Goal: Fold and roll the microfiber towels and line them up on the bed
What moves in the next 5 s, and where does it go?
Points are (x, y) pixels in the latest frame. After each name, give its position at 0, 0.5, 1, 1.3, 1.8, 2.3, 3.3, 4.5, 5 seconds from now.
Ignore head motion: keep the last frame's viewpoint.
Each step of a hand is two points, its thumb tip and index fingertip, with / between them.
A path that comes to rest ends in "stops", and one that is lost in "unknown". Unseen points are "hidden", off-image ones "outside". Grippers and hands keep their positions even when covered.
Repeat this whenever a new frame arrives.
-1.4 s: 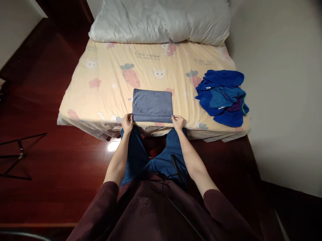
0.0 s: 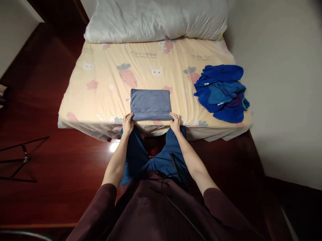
gray-blue microfiber towel: (151, 105) (150, 108) (150, 110) (150, 110) (150, 110) (150, 109) (150, 110) (150, 113) (150, 113)
left hand: (131, 122)/(135, 114) (129, 122)/(131, 117) (128, 118)/(128, 116) (129, 118)/(129, 117) (127, 120)/(127, 115) (136, 124)/(136, 114) (130, 120)/(132, 114) stops
right hand: (173, 121)/(168, 113) (172, 120)/(170, 118) (171, 117)/(171, 120) (171, 117)/(171, 119) (171, 117)/(172, 116) (167, 120)/(167, 114) (172, 119)/(170, 114) stops

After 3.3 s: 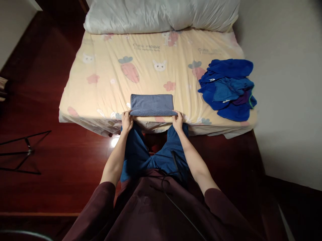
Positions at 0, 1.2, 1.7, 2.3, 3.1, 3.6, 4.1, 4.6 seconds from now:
left hand: (131, 116)/(133, 110) (130, 114)/(131, 109) (130, 114)/(131, 109) (131, 115)/(132, 109) (136, 119)/(137, 108) (131, 115)/(131, 108) (130, 110)/(128, 106) (130, 109)/(129, 107)
right hand: (174, 116)/(173, 111) (174, 113)/(174, 112) (174, 112)/(174, 111) (173, 113)/(174, 109) (171, 118)/(169, 109) (174, 113)/(172, 109) (173, 110)/(172, 111) (171, 110)/(172, 110)

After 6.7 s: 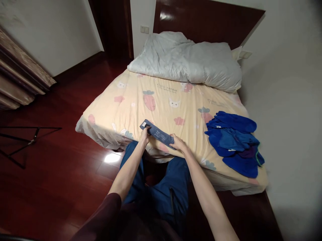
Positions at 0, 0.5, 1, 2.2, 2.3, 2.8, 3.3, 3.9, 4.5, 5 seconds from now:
gray-blue microfiber towel: (157, 133) (135, 111) (101, 91) (111, 90) (115, 93) (120, 94) (114, 93) (110, 95) (109, 97) (109, 97)
left hand: (151, 126)/(150, 127) (135, 103)/(134, 101) (106, 86)/(103, 82) (109, 91)/(96, 82) (113, 98)/(105, 90) (115, 103)/(115, 97) (112, 103)/(110, 95) (121, 101)/(122, 97) (137, 156)/(142, 155) (140, 161)/(142, 162)
right hand: (170, 145)/(169, 137) (138, 130)/(142, 125) (104, 105)/(108, 101) (117, 116)/(128, 105) (123, 120)/(132, 110) (139, 130)/(140, 123) (139, 130)/(140, 124) (138, 130)/(140, 123) (139, 129)/(140, 123) (153, 165)/(150, 164)

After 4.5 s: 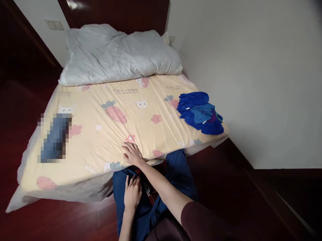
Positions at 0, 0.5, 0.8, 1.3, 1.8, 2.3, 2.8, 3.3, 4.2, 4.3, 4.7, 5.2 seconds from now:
royal blue microfiber towel: (194, 98) (194, 98) (194, 98) (194, 98) (195, 99) (208, 88) (168, 164) (167, 173) (167, 175) (167, 173) (166, 167) (167, 170)
left hand: (140, 184)/(143, 178) (146, 188)/(148, 186) (161, 194)/(161, 193) (173, 201)/(171, 200) unknown
right hand: (124, 154)/(121, 147) (159, 180)/(157, 181) (165, 173)/(163, 172) (196, 125)/(193, 120) (197, 105)/(198, 100) (225, 80)/(230, 70) (188, 175)/(182, 166) (182, 192)/(179, 182) (185, 193)/(181, 190) (183, 198)/(179, 194) (171, 230)/(164, 225) (172, 226)/(165, 227)

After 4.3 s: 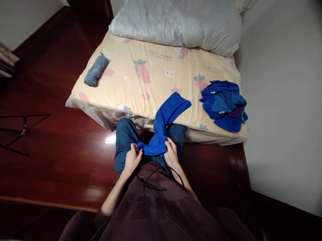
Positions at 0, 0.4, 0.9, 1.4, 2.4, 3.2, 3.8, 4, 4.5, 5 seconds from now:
royal blue microfiber towel: (161, 126) (163, 120) (162, 122) (162, 127) (137, 143) (136, 143) (139, 144) stops
left hand: (143, 149)/(138, 148) (149, 141)/(149, 139) (142, 149)/(146, 145) (124, 154)/(137, 142) (85, 137)/(83, 138) (71, 137)/(72, 134) (76, 145)/(80, 141) (72, 147)/(77, 142) (69, 144)/(71, 139) (68, 143)/(72, 138)
right hand: (164, 140)/(162, 139) (146, 149)/(143, 147) (148, 146)/(143, 145) (160, 138)/(155, 138) (179, 153)/(173, 149) (183, 155)/(184, 151) (188, 147)/(191, 150) (189, 151)/(191, 151) (193, 153)/(192, 153) (195, 144)/(200, 146)

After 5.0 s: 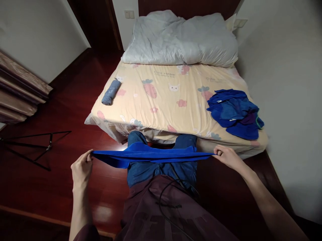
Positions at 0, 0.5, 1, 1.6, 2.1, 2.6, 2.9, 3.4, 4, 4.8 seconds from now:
royal blue microfiber towel: (152, 155) (153, 154) (153, 154) (154, 146) (158, 132) (160, 106) (161, 85) (157, 108) stops
left hand: (90, 155)/(93, 150) (90, 154)/(92, 150) (94, 155)/(97, 152) (89, 144)/(91, 139) (82, 128)/(84, 123) (103, 83)/(103, 84) (100, 78)/(99, 76) (119, 117)/(122, 115) (122, 121)/(126, 118) (154, 114)/(153, 109)
right hand: (209, 154)/(215, 156) (213, 151)/(213, 150) (212, 155)/(214, 156) (218, 138)/(221, 138) (233, 134)/(237, 132) (226, 93)/(227, 91) (228, 90)/(228, 91) (199, 120)/(201, 119) (198, 122)/(199, 119) (155, 114)/(155, 108)

